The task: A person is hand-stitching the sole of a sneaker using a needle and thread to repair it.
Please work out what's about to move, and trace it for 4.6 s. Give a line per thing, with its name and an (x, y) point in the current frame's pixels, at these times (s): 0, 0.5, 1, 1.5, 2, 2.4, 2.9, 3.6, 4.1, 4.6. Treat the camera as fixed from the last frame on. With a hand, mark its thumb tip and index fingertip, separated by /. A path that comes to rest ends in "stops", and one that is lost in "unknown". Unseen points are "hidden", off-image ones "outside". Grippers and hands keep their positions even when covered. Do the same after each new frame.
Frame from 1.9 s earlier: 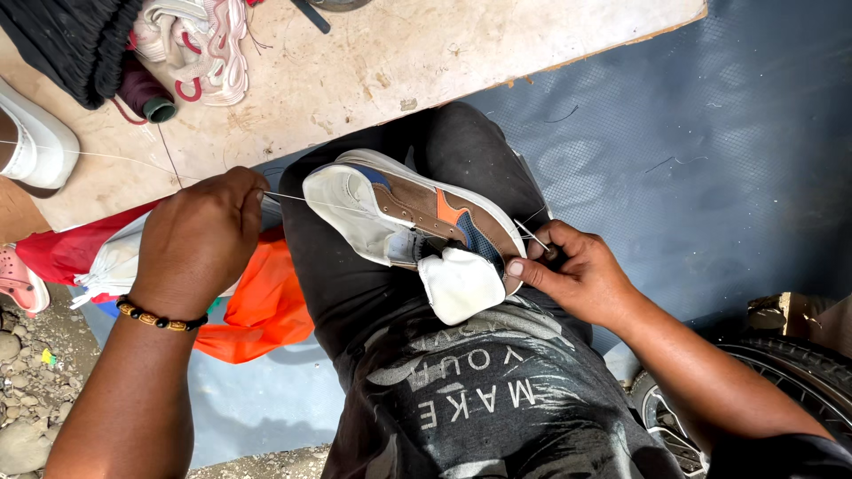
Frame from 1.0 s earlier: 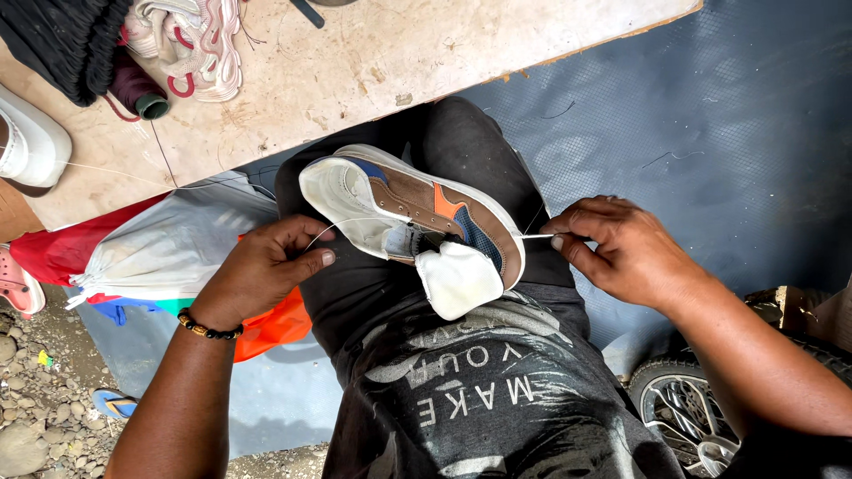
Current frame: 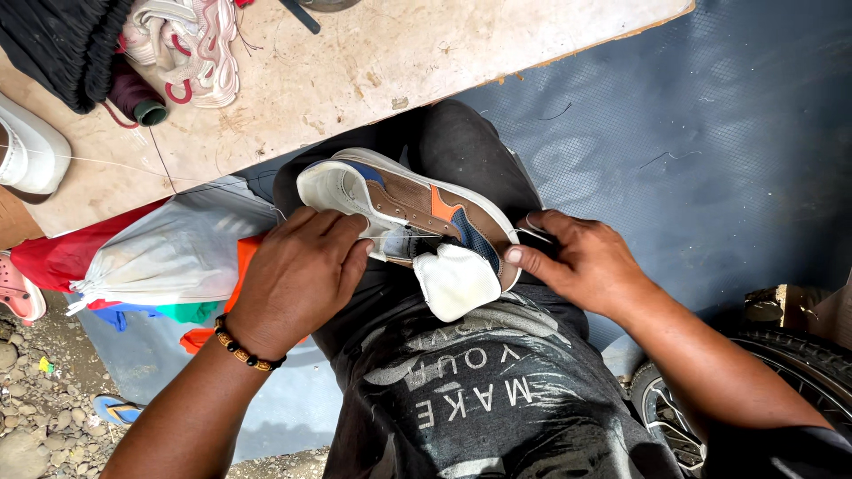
stitching awl: (543, 237) (546, 234) (569, 255) (567, 274) (556, 271) (542, 262) (525, 268) (536, 253) (544, 236) (538, 241)
white stitching thread: (381, 237) (307, 217) (232, 208) (259, 222) (259, 222) (259, 222) (259, 222) (259, 222) (337, 248) (393, 245)
left hand: (368, 243)/(364, 226) (331, 228)/(307, 242) (399, 249)/(407, 233) (480, 281)/(514, 262) (476, 284)/(515, 256) (470, 284)/(506, 255) (465, 292)/(499, 260) (456, 271)/(473, 259) (344, 266)/(338, 250) (355, 257)/(374, 245)
right hand: (514, 257)/(528, 227) (512, 254)/(525, 244) (536, 267)/(533, 242) (557, 283)/(538, 253) (556, 279)/(523, 249) (562, 278)/(536, 262) (537, 281)/(540, 277) (528, 262)/(529, 254) (536, 244)/(525, 239) (536, 250)/(521, 238)

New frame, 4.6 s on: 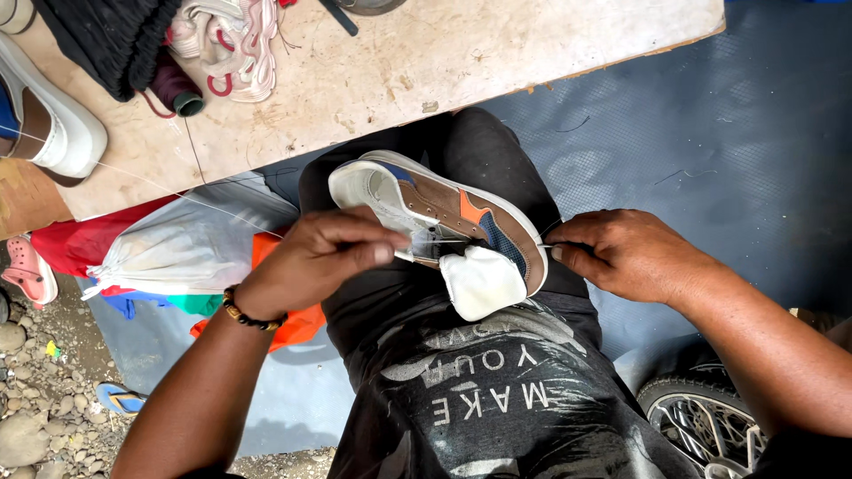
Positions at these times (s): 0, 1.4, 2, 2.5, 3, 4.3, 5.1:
stitching awl: (562, 246) (597, 249) (574, 241) (581, 243) (802, 243) (565, 239) (579, 270)
white stitching thread: (423, 242) (316, 218) (351, 211) (349, 204) (439, 213) (343, 195) (320, 212)
left hand: (387, 252)/(405, 241) (471, 218)/(460, 235) (303, 218)/(302, 217) (293, 211)/(297, 220) (288, 224)/(307, 235) (349, 213)/(318, 236) (501, 275)/(528, 257)
right hand: (560, 254)/(544, 242) (558, 271)/(573, 261) (570, 245)/(563, 234) (591, 249)/(571, 235) (847, 238)/(832, 161) (531, 262)/(550, 253) (545, 279)/(541, 253)

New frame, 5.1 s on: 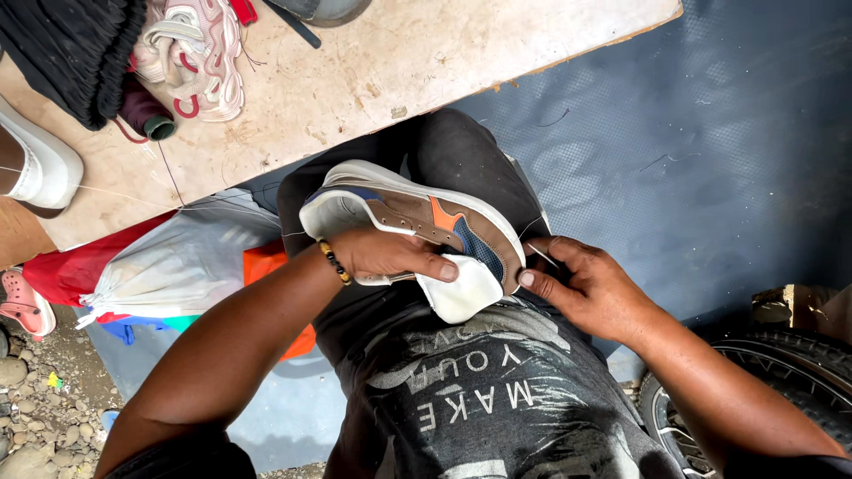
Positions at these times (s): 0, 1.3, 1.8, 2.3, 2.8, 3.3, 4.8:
stitching awl: (552, 263) (540, 266) (524, 269) (537, 239) (548, 223) (547, 223) (660, 197)
white stitching thread: (280, 237) (280, 237) (280, 237) (280, 237) (305, 251) (328, 295) (278, 209)
left hand: (471, 275)/(499, 255) (466, 295)/(502, 272) (468, 292)/(495, 257) (449, 260)/(468, 254) (348, 266)/(336, 247) (341, 338)/(367, 329) (458, 230)/(466, 236)
right hand: (519, 276)/(515, 250) (560, 287)/(529, 257) (537, 283)/(526, 274) (533, 246)/(529, 241) (543, 233)/(529, 227) (541, 232)/(525, 226) (659, 207)/(646, 237)

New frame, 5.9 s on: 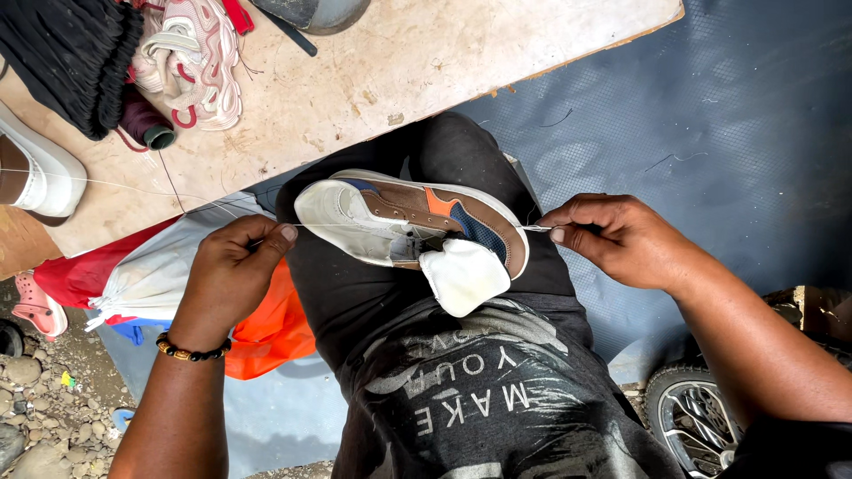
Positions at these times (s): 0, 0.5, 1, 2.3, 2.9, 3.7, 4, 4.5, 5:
brown sneaker with orange and blue panels: (415, 230) (415, 230) (415, 230) (414, 232) (343, 245) (351, 259) (355, 259) (299, 286) (343, 304)
stitching awl: (556, 229) (588, 242) (549, 223) (580, 241) (482, 218) (490, 214) (533, 203) (566, 219) hidden
white stitching thread: (326, 228) (329, 230) (369, 247) (388, 237) (168, 263) (168, 263) (465, 219) (478, 205) (514, 251)
left hand: (286, 227)/(289, 246) (295, 231)/(301, 245) (346, 260)/(354, 247) (362, 244)/(378, 232) (400, 233)/(426, 212) (399, 266)/(427, 253) (387, 264)/(416, 250) (320, 279)/(344, 254) (400, 315)/(421, 306)
right hand: (550, 234)/(535, 232) (583, 237)/(571, 236) (532, 228)/(522, 223) (546, 250)/(541, 237) (462, 221)/(453, 197) (481, 225)/(457, 190) (526, 214)/(511, 203) (539, 217)/(551, 222) (558, 236)/(561, 237)

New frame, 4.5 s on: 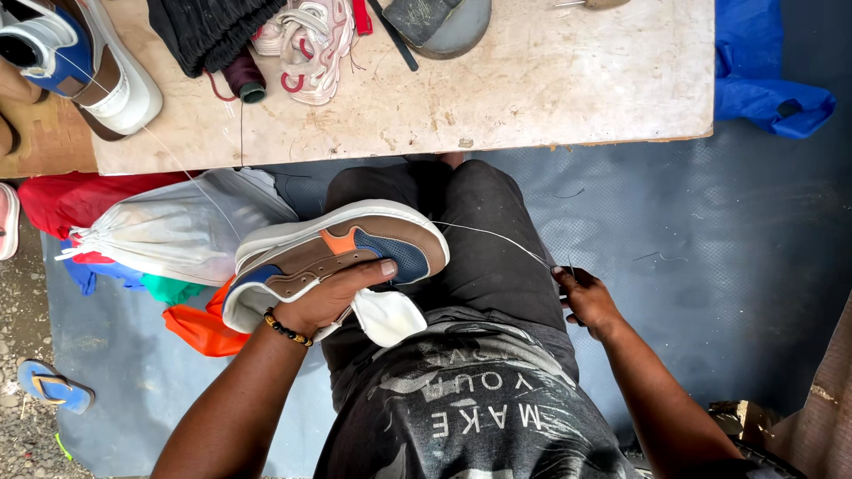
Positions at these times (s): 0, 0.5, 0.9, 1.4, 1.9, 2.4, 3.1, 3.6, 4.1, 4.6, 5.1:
brown sneaker with orange and blue panels: (339, 261) (371, 285) (412, 302) (392, 287) (413, 205) (398, 205) (408, 202) (410, 196) (407, 202) stops
stitching awl: (572, 275) hidden hidden hidden (579, 215) (542, 183) (540, 177) (537, 174) (527, 172) (513, 177) (506, 188)
white stitching thread: (506, 239) (519, 292) (522, 277) (527, 259) (534, 214) (276, 168) stops
left hand: (370, 256)/(393, 242) (432, 309)/(448, 308) (457, 314)/(467, 318) (448, 292)/(455, 283) (469, 191)/(476, 196) (458, 202)/(464, 204) (455, 203)/(472, 207) (453, 206)/(472, 202) (455, 209)/(475, 205) (460, 202)/(478, 194) (469, 216)/(476, 203)
right hand: (551, 267)/(556, 276) (555, 293)/(558, 293) (548, 293)/(548, 292) (553, 234)/(555, 238) (566, 218)/(571, 213) (544, 193)/(520, 173) (537, 184)/(514, 168) (539, 177)/(511, 164) (539, 169)/(511, 170) (524, 176)/(503, 180) (517, 189)/(505, 192)

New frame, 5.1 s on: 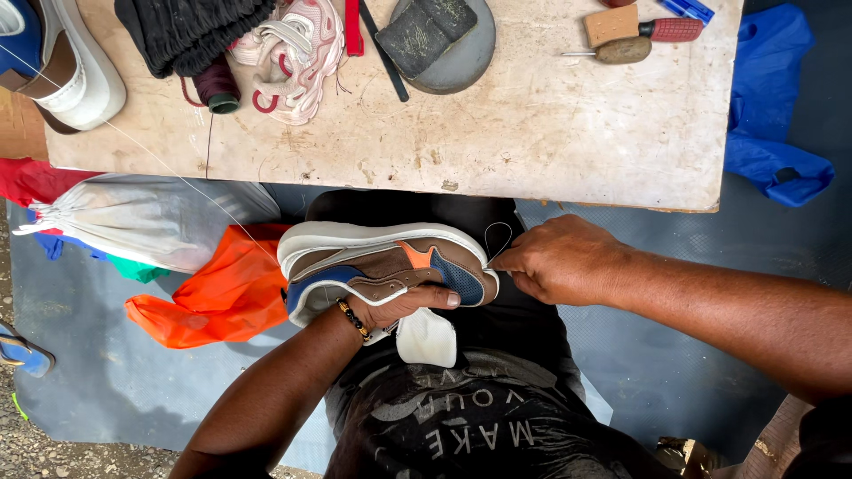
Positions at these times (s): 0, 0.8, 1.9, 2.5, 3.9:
brown sneaker with orange and blue panels: (389, 271) (428, 282) (455, 258) (455, 257) (463, 253)
stitching awl: (502, 271) (565, 279) (582, 257) (585, 263) (591, 257)
white stitching thread: (246, 229) (246, 229) (318, 217) (325, 207) (357, 249)
left hand: (459, 299)/(469, 280) (482, 308)/(500, 293) (424, 276)/(429, 252) (411, 261)/(403, 266) (318, 267)/(309, 269)
right hand: (514, 277)/(500, 274) (570, 286)/(542, 274) (583, 265)/(564, 252) (583, 272)/(564, 261) (588, 268)/(570, 255)

